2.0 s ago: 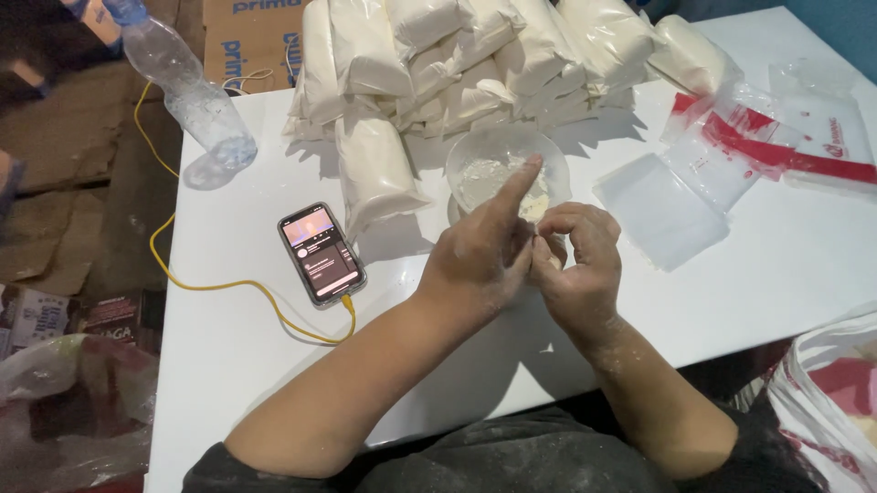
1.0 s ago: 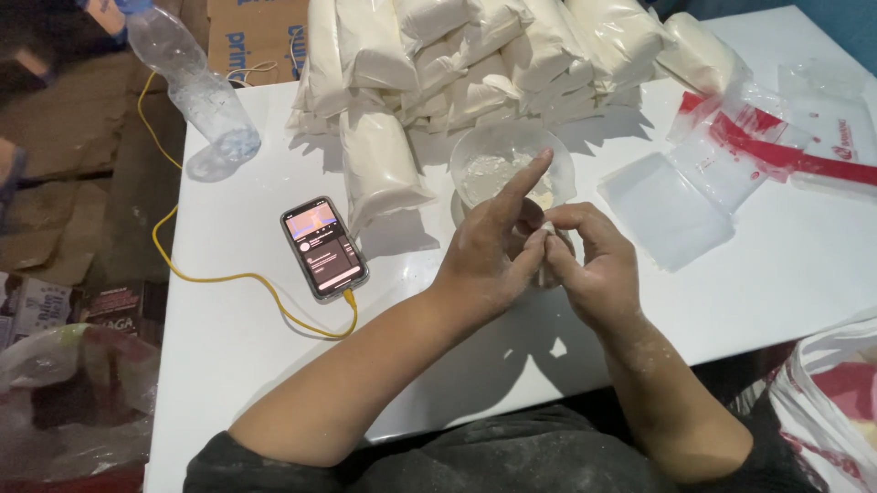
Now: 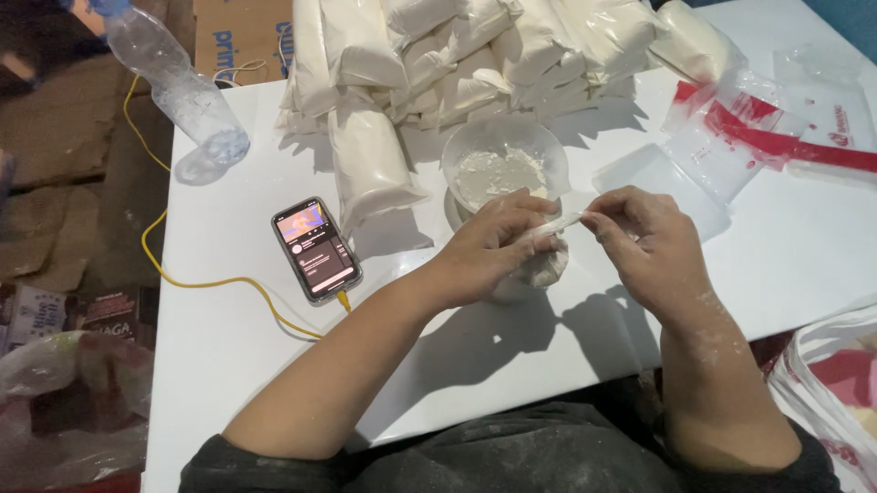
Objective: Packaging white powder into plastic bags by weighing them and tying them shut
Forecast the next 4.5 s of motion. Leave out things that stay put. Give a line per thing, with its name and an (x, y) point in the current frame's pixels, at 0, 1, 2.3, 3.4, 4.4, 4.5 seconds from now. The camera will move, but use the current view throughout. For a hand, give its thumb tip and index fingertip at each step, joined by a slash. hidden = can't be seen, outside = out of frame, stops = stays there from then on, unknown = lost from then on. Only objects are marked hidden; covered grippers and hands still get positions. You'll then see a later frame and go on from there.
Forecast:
left hand: (549, 241)/(556, 243) (552, 255)/(562, 236) (549, 240)/(546, 254) (523, 219)/(534, 213) (561, 258)/(567, 231) (556, 258)/(565, 229)
right hand: (592, 209)/(589, 208) (556, 233)/(553, 249) (602, 227)/(584, 257) (532, 215)/(534, 202) (537, 223)/(546, 228) (547, 215)/(552, 225)

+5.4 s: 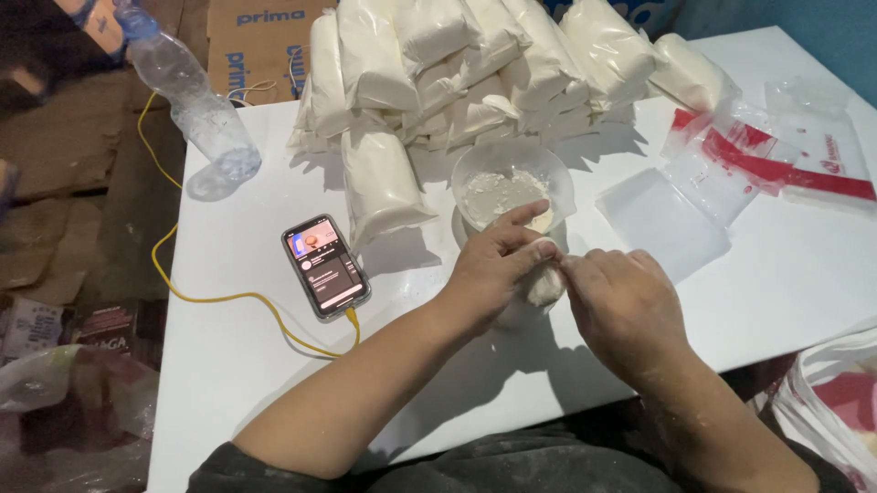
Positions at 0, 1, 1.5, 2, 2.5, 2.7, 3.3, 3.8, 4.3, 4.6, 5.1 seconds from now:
filled plastic bag of white powder: (534, 292) (544, 289) (548, 286) (530, 299) (530, 300) (529, 303) (530, 302) (532, 304) (548, 300) (552, 299) (537, 305)
left hand: (552, 244)/(557, 252) (552, 253)/(551, 274) (559, 262)/(558, 241) (539, 278)/(542, 263) (552, 262)/(548, 258) (548, 259)/(546, 252) (545, 248)/(549, 242) (551, 257)/(546, 253) (557, 272)/(552, 260) (561, 274)/(551, 277) (543, 265)/(532, 270)
right hand: (563, 272)/(569, 268) (564, 252)/(567, 239) (560, 265)/(567, 260) (549, 288)/(564, 288) (550, 299)/(552, 290) (552, 294)/(548, 287) (556, 280)/(558, 264) (555, 283)/(557, 278) (564, 278)/(565, 271) (563, 275)/(568, 266) (546, 278)/(549, 269)

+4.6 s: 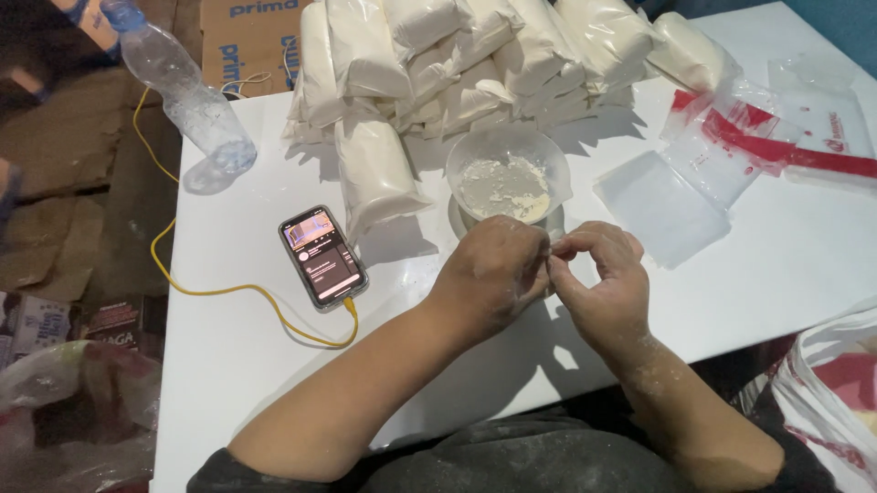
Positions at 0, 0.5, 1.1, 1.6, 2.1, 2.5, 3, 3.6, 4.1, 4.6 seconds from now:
filled plastic bag of white powder: (543, 285) (527, 290) (534, 286) (524, 287) (536, 280) (533, 281) (532, 284) (533, 285) (523, 293) (524, 290)
left hand: (551, 259)/(540, 262) (532, 251)/(521, 256) (540, 253)/(537, 247) (531, 258)/(540, 228) (533, 256)/(537, 188) (534, 248)/(547, 189) (531, 261)/(542, 188) (530, 259)/(544, 175) (526, 265)/(525, 171) (525, 250)/(485, 140)
right hand: (554, 261)/(559, 251) (537, 264)/(539, 255) (538, 257)/(544, 252) (538, 258)/(542, 251) (541, 254)/(539, 248) (540, 252)/(541, 247) (540, 256)/(541, 250) (539, 254)/(540, 249) (535, 260)/(537, 254) (536, 260)/(534, 253)

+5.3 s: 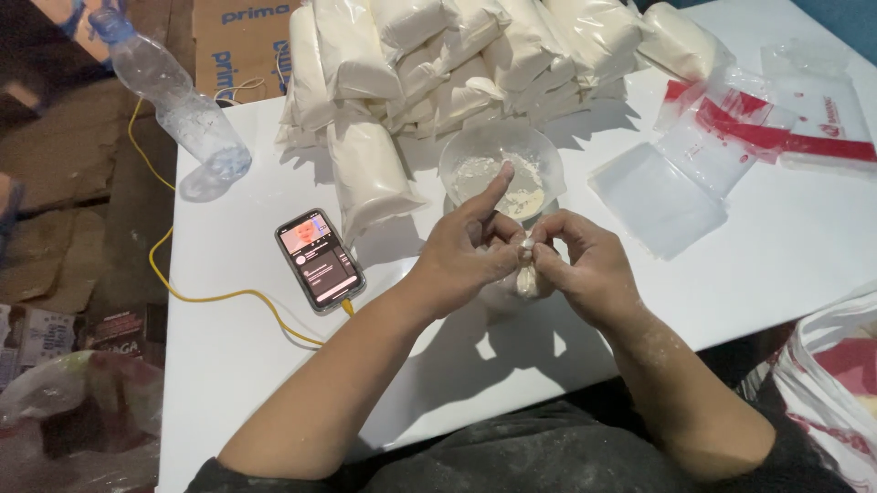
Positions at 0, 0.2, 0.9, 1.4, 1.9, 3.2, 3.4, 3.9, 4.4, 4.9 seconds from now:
filled plastic bag of white powder: (519, 283) (523, 284) (520, 285) (520, 279) (533, 286) (547, 279) (541, 274) (524, 289) (496, 272) (494, 272)
left hand: (525, 250)/(509, 172) (534, 255)/(519, 172) (531, 247)/(492, 176) (531, 248)/(520, 178) (544, 256)/(536, 246) (557, 281)/(556, 246) (550, 279)/(551, 240) (504, 301)/(517, 252) (528, 318)/(495, 258) (501, 275)/(489, 274)
right hand: (533, 248)/(531, 243) (534, 243)/(532, 238) (540, 258)/(548, 249) (529, 263)/(542, 264) (546, 249)/(555, 247) (574, 251)/(566, 271) (582, 246)/(572, 268) (503, 317)/(523, 275) (493, 255)/(511, 229) (518, 245)/(510, 210)

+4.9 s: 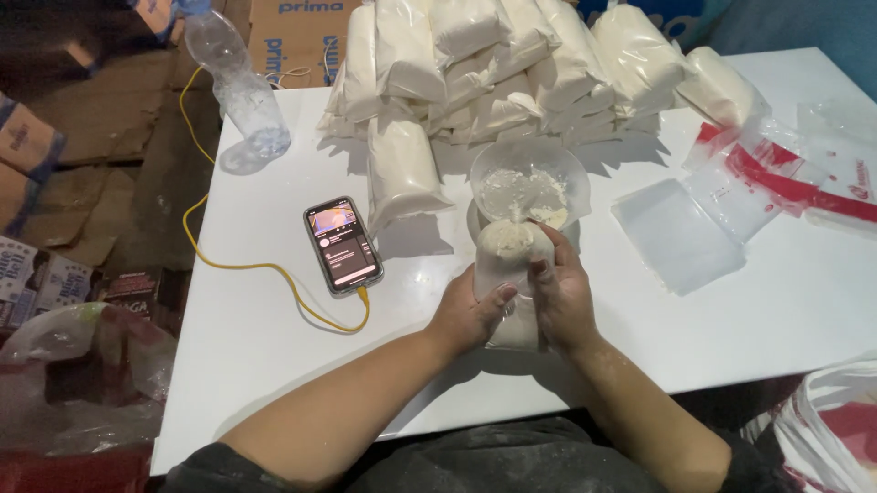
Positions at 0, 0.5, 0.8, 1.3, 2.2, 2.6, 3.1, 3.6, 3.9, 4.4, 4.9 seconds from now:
filled plastic bag of white powder: (511, 281) (503, 268) (484, 238) outside (427, 11) stops
empty clear plastic bag: hidden hidden hidden hidden hidden (678, 229) (681, 213) (760, 71) (652, 204) (516, 222) (518, 249)
left hand: (520, 282)/(506, 282) (481, 247)/(484, 260) (438, 217)/(450, 241) (452, 250)/(453, 259) (486, 260)/(491, 262) (566, 312)/(568, 306) (670, 303)/(666, 258) (652, 314)/(661, 261) (569, 149)/(658, 177) (537, 121)/(553, 106) (522, 170)/(515, 183)
right hand: (542, 256)/(536, 223) (515, 267)/(505, 233) (478, 262)/(479, 244) outside (677, 207)/(702, 188) (651, 249)/(671, 217) (682, 230)/(677, 229) outside/(870, 42) (654, 231)/(665, 227) (530, 341)/(531, 317) (528, 183)/(533, 190)

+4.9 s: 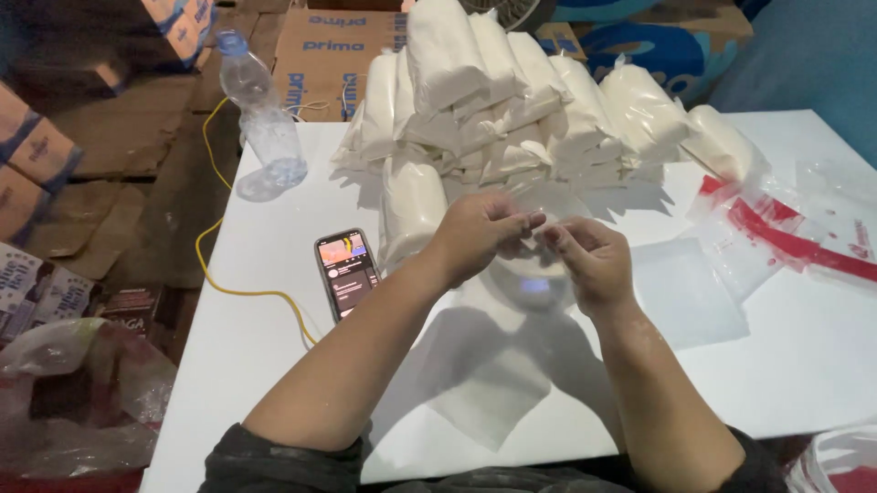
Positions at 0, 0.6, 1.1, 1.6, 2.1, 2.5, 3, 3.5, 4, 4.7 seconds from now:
empty clear plastic bag: (528, 294) (542, 314) (552, 313) (547, 300) (547, 260) (549, 208) (538, 216) (550, 244) (558, 234) (561, 231)
left hand: (535, 218)/(527, 230) (538, 243)/(533, 233) (519, 238)/(513, 250) (531, 249)/(532, 220) (551, 242)/(556, 208) (540, 255)/(552, 224) (566, 267)/(585, 255) (517, 234)/(534, 200) (533, 232)/(538, 186) (528, 238)/(541, 199)
right hand: (540, 231)/(544, 237) (557, 231)/(550, 257) (561, 234)/(555, 229) (575, 235)/(554, 265) (538, 283)/(549, 281) (586, 240)/(588, 224) (568, 242)/(578, 233) (574, 233)/(579, 227) (587, 236)/(585, 233) (583, 235)/(596, 253)

